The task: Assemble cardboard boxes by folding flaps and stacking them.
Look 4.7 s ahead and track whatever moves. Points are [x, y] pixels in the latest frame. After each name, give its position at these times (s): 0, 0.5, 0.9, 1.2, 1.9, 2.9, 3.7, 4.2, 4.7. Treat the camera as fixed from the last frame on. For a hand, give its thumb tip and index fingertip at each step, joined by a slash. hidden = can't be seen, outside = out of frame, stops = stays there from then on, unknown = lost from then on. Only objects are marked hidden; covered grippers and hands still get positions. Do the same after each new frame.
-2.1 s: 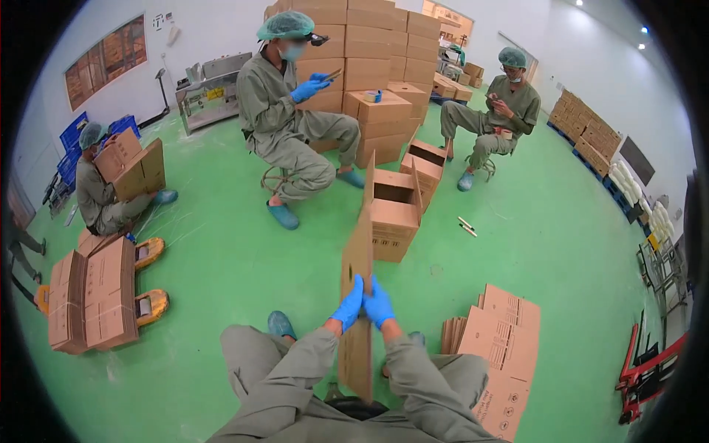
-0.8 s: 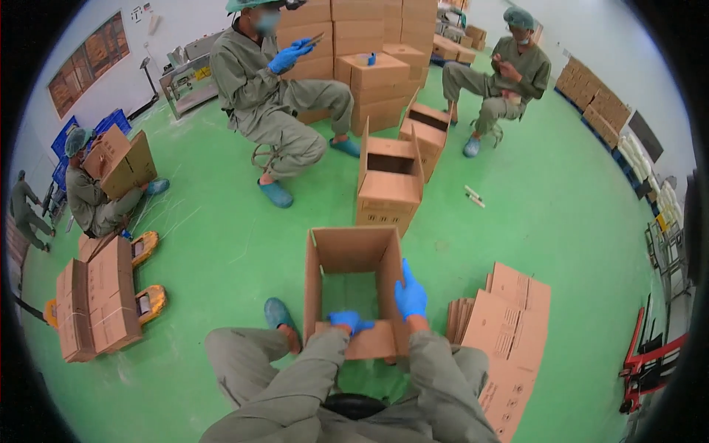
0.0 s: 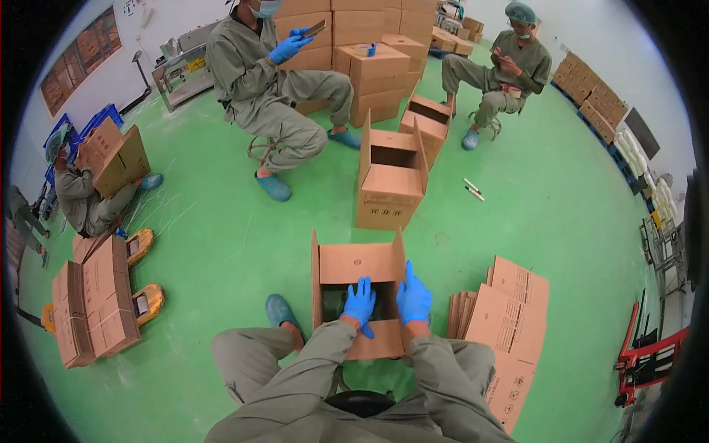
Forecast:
brown cardboard box: [358, 293] [360, 293] [371, 281] [414, 212] [423, 188] stops
brown cardboard box: [507, 332] [507, 332] [507, 332] [507, 332] [494, 346] [376, 161] [351, 290] [360, 285] [343, 297]
left hand: [369, 334]/[373, 289] [350, 288]/[334, 257] [388, 277]/[382, 252] [430, 282]/[429, 250] [352, 343]/[346, 336] [397, 251]/[383, 224] [336, 278]/[324, 255] [387, 359]/[370, 344] [375, 299]/[369, 257]
right hand: [404, 283]/[412, 263] [365, 289]/[373, 277] [352, 358]/[349, 356] [384, 274]/[386, 262] [442, 369]/[474, 361] [425, 282]/[420, 234] [381, 316]/[388, 294] [407, 281]/[412, 259] [388, 293]/[391, 275]

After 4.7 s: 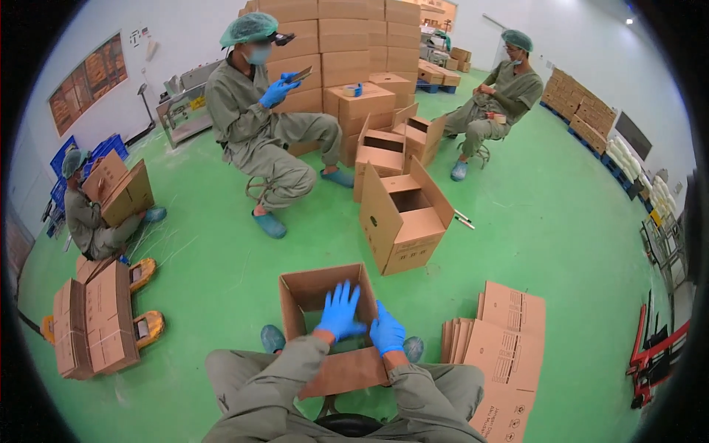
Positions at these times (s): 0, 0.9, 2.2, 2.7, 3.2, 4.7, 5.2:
brown cardboard box: [335, 327] [331, 340] [361, 221] stops
brown cardboard box: [506, 357] [506, 357] [506, 357] [499, 379] [480, 245] [358, 330] [353, 328]
left hand: [364, 328]/[357, 287] [308, 336]/[301, 306] [337, 349]/[335, 332] [324, 355]/[322, 345] [377, 310]/[378, 289] [368, 390]/[360, 380] [361, 350]/[362, 317]
right hand: [377, 321]/[380, 304] [339, 337]/[349, 322] [474, 352]/[489, 342] [450, 404]/[475, 385] [501, 337]/[506, 293] [397, 305]/[401, 285] [389, 323]/[394, 303]

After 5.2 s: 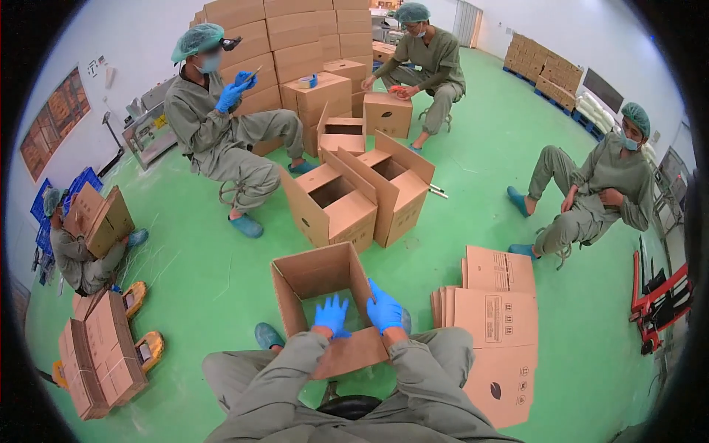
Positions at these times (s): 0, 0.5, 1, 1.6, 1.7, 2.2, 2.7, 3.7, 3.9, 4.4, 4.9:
brown cardboard box: [330, 308] [326, 318] [318, 319] [362, 308] [370, 300] [431, 210] [441, 202] stops
brown cardboard box: hidden hidden hidden [470, 299] [470, 299] [470, 299] [509, 336] [221, 258] [196, 312] [297, 325] [317, 323]
left hand: [350, 331]/[346, 298] [343, 355]/[333, 311] [293, 325]/[271, 300] [377, 302]/[374, 281] [384, 299]/[382, 278] [337, 324]/[323, 299] [350, 355]/[342, 341] [367, 290]/[343, 255] [311, 284]/[305, 270] [317, 288]/[305, 288] [298, 334]/[293, 310]
right hand: [372, 300]/[373, 280] [367, 301]/[368, 283] [329, 322]/[333, 309] [328, 377]/[331, 375] [332, 363]/[332, 357] [398, 258]/[403, 245] [456, 367]/[466, 354] [455, 306]/[436, 257] [351, 313]/[335, 273] [320, 334]/[327, 308] [374, 308]/[375, 292]

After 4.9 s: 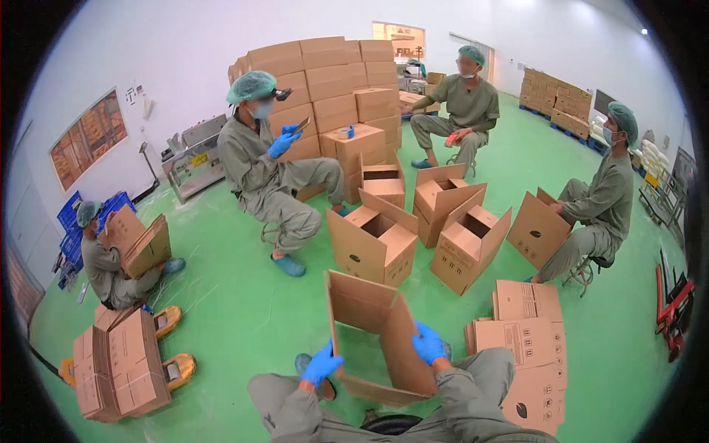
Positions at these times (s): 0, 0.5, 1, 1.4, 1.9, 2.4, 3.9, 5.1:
brown cardboard box: [374, 338] [392, 322] [380, 328] [374, 333] [374, 336] [388, 321] [392, 232] [392, 232]
brown cardboard box: hidden hidden hidden hidden hidden hidden [523, 358] [370, 328]
left hand: [345, 359]/[339, 339] [410, 385]/[398, 384] [390, 347]/[377, 321] [392, 372]/[378, 331] [344, 343]/[330, 325] [397, 326]/[390, 309] [371, 376]/[363, 366] [377, 309]/[364, 312]
right hand: [416, 335]/[417, 322] [419, 314]/[420, 301] [404, 322]/[406, 316] [403, 321]/[406, 317] [380, 346]/[388, 335] [383, 388]/[382, 387] [485, 402]/[502, 383] [365, 344]/[374, 323]

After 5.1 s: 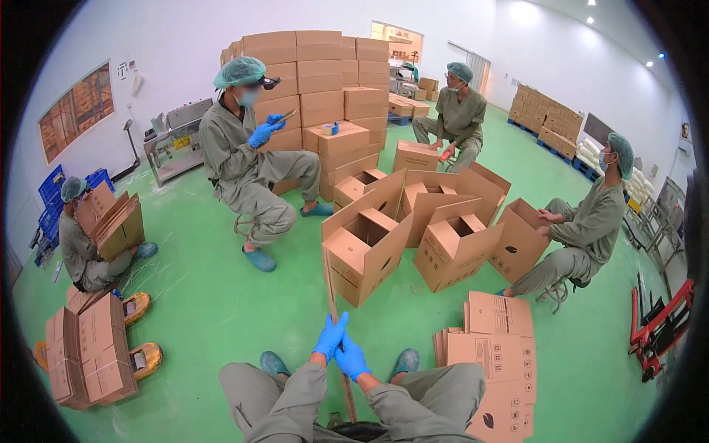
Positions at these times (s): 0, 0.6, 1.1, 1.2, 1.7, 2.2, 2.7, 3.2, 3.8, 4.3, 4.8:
brown cardboard box: [338, 332] [362, 328] [351, 332] [347, 331] [347, 335] [344, 347] [337, 354] [344, 348] [336, 317] [398, 259] [401, 259]
left hand: [346, 313]/[333, 314] [320, 368]/[318, 352] [371, 379]/[361, 378] [363, 365]/[354, 367] [358, 319]/[348, 275] [361, 382]/[352, 351] [333, 360]/[331, 338] [356, 333]/[345, 312] [359, 314]/[351, 294] [331, 329]/[322, 312] [326, 384]/[318, 377]
right hand: [333, 348]/[342, 327] [407, 326]/[410, 316] [390, 322]/[393, 310] [387, 320]/[389, 308] [386, 324]/[391, 321] [387, 328]/[391, 322] [349, 348]/[356, 338] [372, 342]/[370, 337] [314, 385]/[314, 376] [390, 294]/[393, 287] [453, 381]/[468, 371]

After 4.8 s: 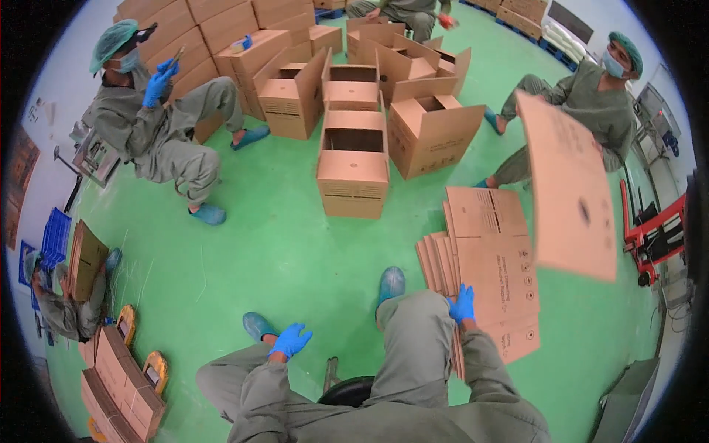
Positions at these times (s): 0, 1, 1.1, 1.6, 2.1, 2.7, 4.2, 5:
brown cardboard box: [493, 271] [492, 279] [498, 269] [357, 244] [289, 288] [295, 285] [309, 298] [315, 291]
left hand: [313, 333]/[304, 326] [332, 353]/[324, 351] [335, 346]/[330, 344] [375, 287]/[368, 259] [268, 277]/[287, 269] [281, 285]/[270, 274] [330, 302]/[301, 258] [332, 296]/[321, 281]
right hand: [447, 298]/[463, 283] [461, 328]/[475, 314] [481, 324]/[494, 304] [552, 378]/[538, 366] [344, 358]/[334, 328] [324, 311]/[326, 287] [349, 271]/[346, 258] [325, 297]/[328, 277]

